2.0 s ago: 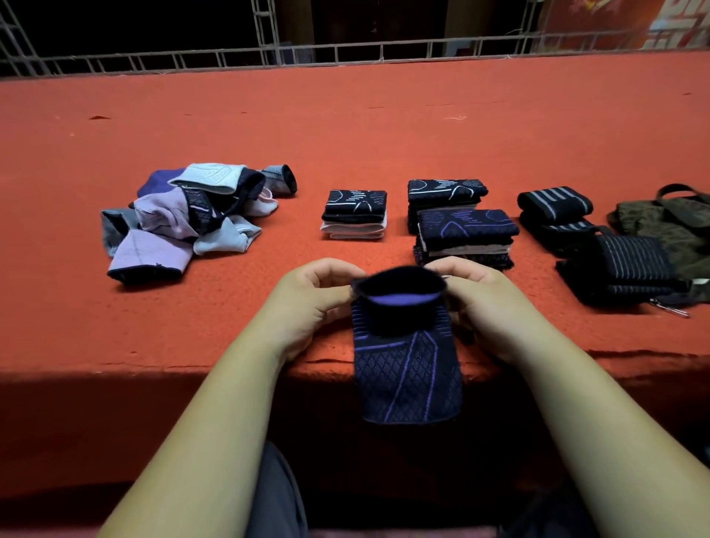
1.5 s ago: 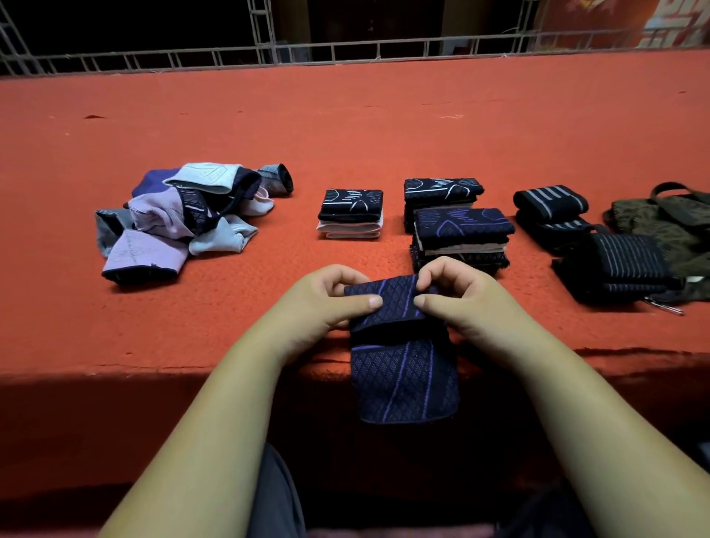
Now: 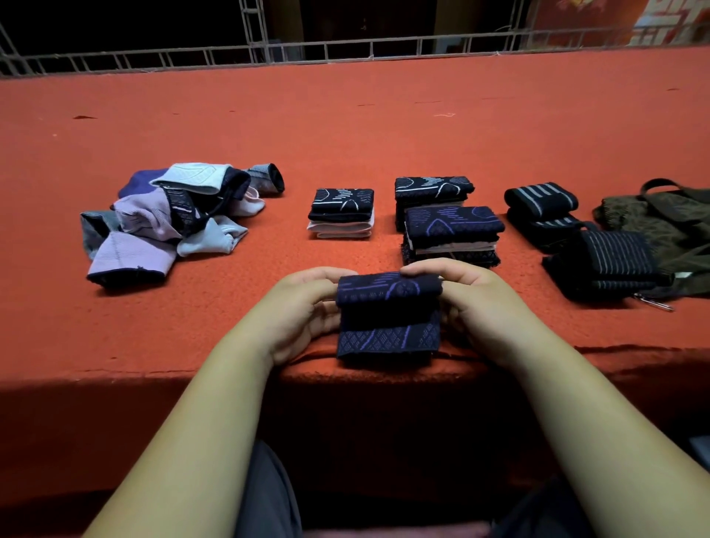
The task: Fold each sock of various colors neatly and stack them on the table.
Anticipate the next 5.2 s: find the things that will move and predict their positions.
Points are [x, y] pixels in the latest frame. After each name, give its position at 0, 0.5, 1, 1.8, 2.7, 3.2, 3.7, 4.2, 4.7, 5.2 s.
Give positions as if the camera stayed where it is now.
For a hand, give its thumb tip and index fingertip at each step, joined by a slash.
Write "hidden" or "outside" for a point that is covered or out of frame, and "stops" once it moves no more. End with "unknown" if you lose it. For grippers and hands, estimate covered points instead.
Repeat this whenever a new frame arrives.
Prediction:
navy sock with purple pattern: [388, 314] [383, 299] [364, 275] [330, 235] [340, 193] stops
white sock with grey pattern: [193, 176] [193, 176] [193, 176] [193, 176] [193, 176] [193, 176] [193, 176] [193, 176] [190, 172] [262, 220]
left hand: [346, 294]/[360, 285] [363, 285]/[356, 267] [342, 284]/[342, 268] [291, 245]/[290, 242] [320, 223]/[314, 193] [315, 229]/[321, 198] [296, 227]/[298, 206] [225, 227]/[220, 200] [224, 213]/[212, 183] [262, 247]/[274, 243]
right hand: [429, 292]/[406, 279] [414, 278]/[396, 272] [391, 276]/[387, 265] [363, 244]/[366, 244] [350, 235]/[358, 177] [360, 236]/[355, 194] [345, 238]/[322, 219] [326, 267]/[304, 266] [324, 269]/[302, 268] [311, 252]/[306, 199]

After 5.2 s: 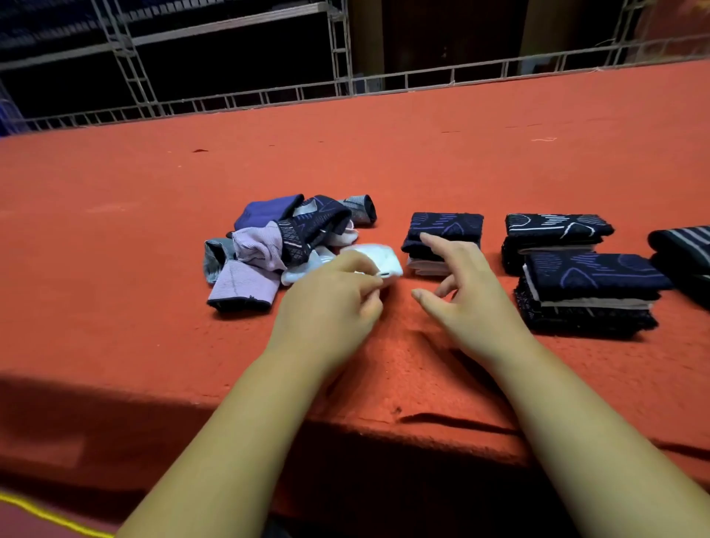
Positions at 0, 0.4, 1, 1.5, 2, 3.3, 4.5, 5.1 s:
white sock with grey pattern: [374, 261] [383, 310] [469, 372] [470, 371] [472, 397] [480, 359] [489, 340] [488, 330]
left hand: [376, 291]/[385, 285] [364, 281]/[389, 241] [432, 316]/[440, 312] [436, 339]/[445, 315] [429, 346]/[443, 329] [451, 345]/[455, 327] [446, 333]/[451, 319] [451, 339]/[452, 321]
right hand: [419, 296]/[420, 240] [427, 303]/[415, 302] [502, 330]/[497, 331] [503, 345]/[494, 332] [510, 345]/[486, 335] [502, 351]/[488, 330] [530, 338]/[496, 295] [505, 334]/[500, 319]

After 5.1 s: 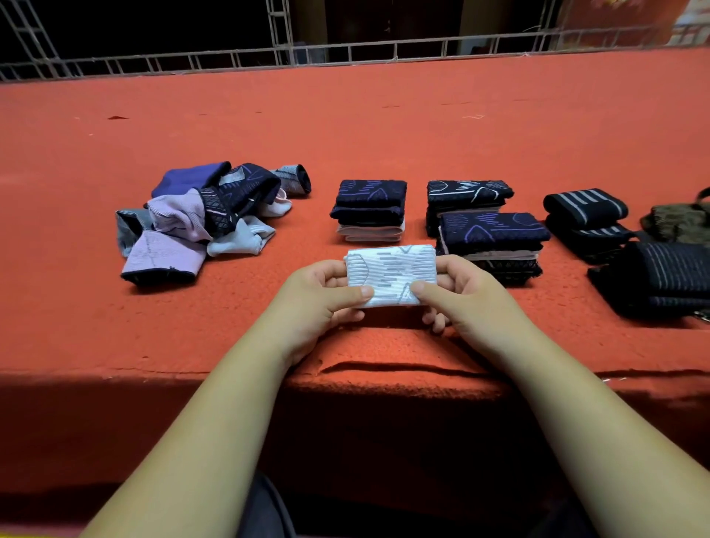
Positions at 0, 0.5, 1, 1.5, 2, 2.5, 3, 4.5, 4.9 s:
white sock with grey pattern: [390, 276] [373, 262] stops
black sock with lilac pattern and lining: [164, 258] [164, 258] [164, 258] [164, 258] [157, 255] [226, 293] [319, 296] [346, 287] [344, 278]
left hand: [370, 294]/[371, 279] [350, 275]/[328, 267] [346, 277]/[349, 265] [315, 272]/[320, 264] [175, 306]/[186, 284] [233, 268]/[242, 257] [304, 290]/[318, 266] [309, 254]/[324, 257] [310, 278]/[312, 263]
right hand: [417, 286]/[413, 273] [406, 277]/[418, 268] [400, 280]/[395, 274] [396, 279]/[390, 273] [334, 309]/[327, 311] [332, 304]/[327, 306] [336, 299]/[335, 273] [383, 273]/[374, 238] [408, 278]/[389, 243]

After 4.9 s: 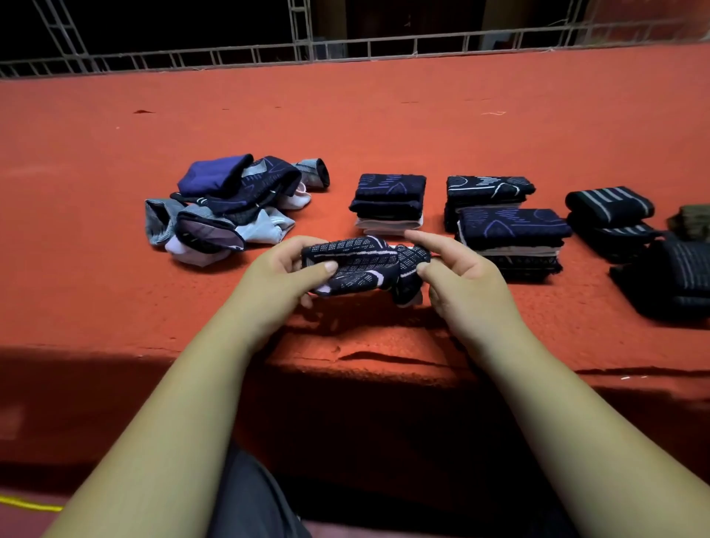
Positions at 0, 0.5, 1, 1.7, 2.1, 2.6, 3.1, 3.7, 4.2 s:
black sock with lilac pattern and lining: [366, 267] [393, 266] [392, 296] [381, 285] [421, 283] [431, 288] [455, 357] [444, 360] [438, 355]
left hand: [330, 269]/[333, 254] [303, 235]/[324, 241] [331, 289]/[331, 264] [316, 279]/[300, 256] [397, 293]/[416, 250] [409, 237]/[395, 184] [384, 237]/[398, 249] [432, 280]/[444, 265] [410, 264]/[411, 272]
right hand: [427, 270]/[409, 236] [512, 274]/[487, 242] [453, 311]/[467, 263] [460, 295]/[456, 256] [464, 262]/[459, 233] [486, 242]/[468, 246] [476, 243]/[467, 278] [445, 281]/[434, 284] [437, 284]/[427, 274]

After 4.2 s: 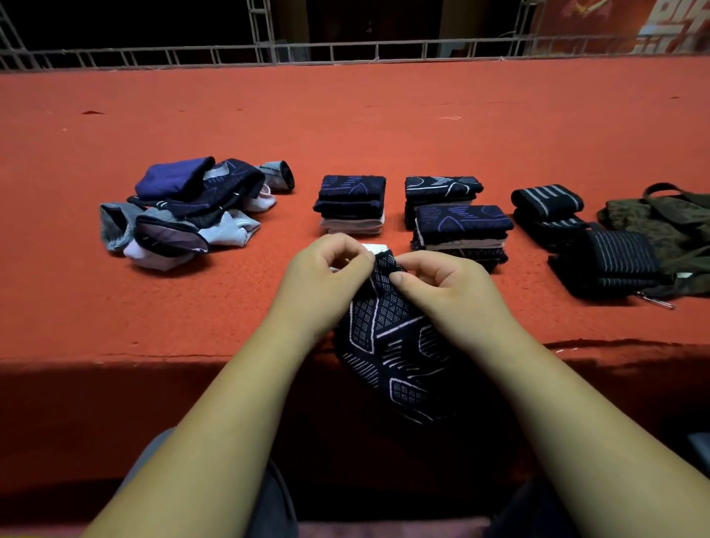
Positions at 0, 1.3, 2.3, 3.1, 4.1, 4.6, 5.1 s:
black sock with lilac pattern and lining: [394, 338] [398, 305] [394, 328] [388, 296] [391, 287] [379, 276] [371, 256]
left hand: [369, 258]/[370, 265] [364, 280]/[370, 268] [375, 296]/[372, 280] [366, 281]/[370, 265] [349, 276]/[366, 272] [351, 271]/[353, 261] [347, 268]/[341, 252]
right hand: [394, 275]/[385, 267] [428, 276]/[417, 273] [411, 287]/[415, 281] [412, 287]/[410, 285] [439, 296]/[405, 276] [407, 297]/[397, 254] [400, 268]/[399, 255]

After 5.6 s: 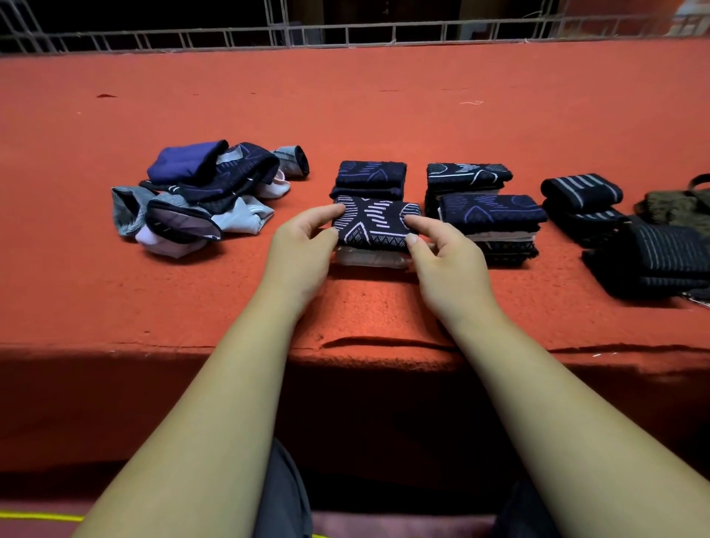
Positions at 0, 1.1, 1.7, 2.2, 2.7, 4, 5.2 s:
black sock with lilac pattern and lining: [375, 226] [370, 242] [363, 234] stops
black sock with lilac pattern and lining: [179, 228] [179, 228] [179, 228] [179, 228] [172, 220] [322, 258] [421, 271]
left hand: [335, 235]/[345, 210] [338, 246]/[340, 239] [307, 247]/[318, 245] [212, 267]/[212, 243] [197, 247]/[181, 226] [259, 245]/[250, 234] [444, 320]/[413, 293]
right hand: [411, 238]/[406, 218] [406, 247]/[398, 237] [384, 250]/[375, 249] [323, 276]/[311, 273] [323, 275]/[312, 277] [386, 246]/[397, 266] [444, 238]/[455, 262]

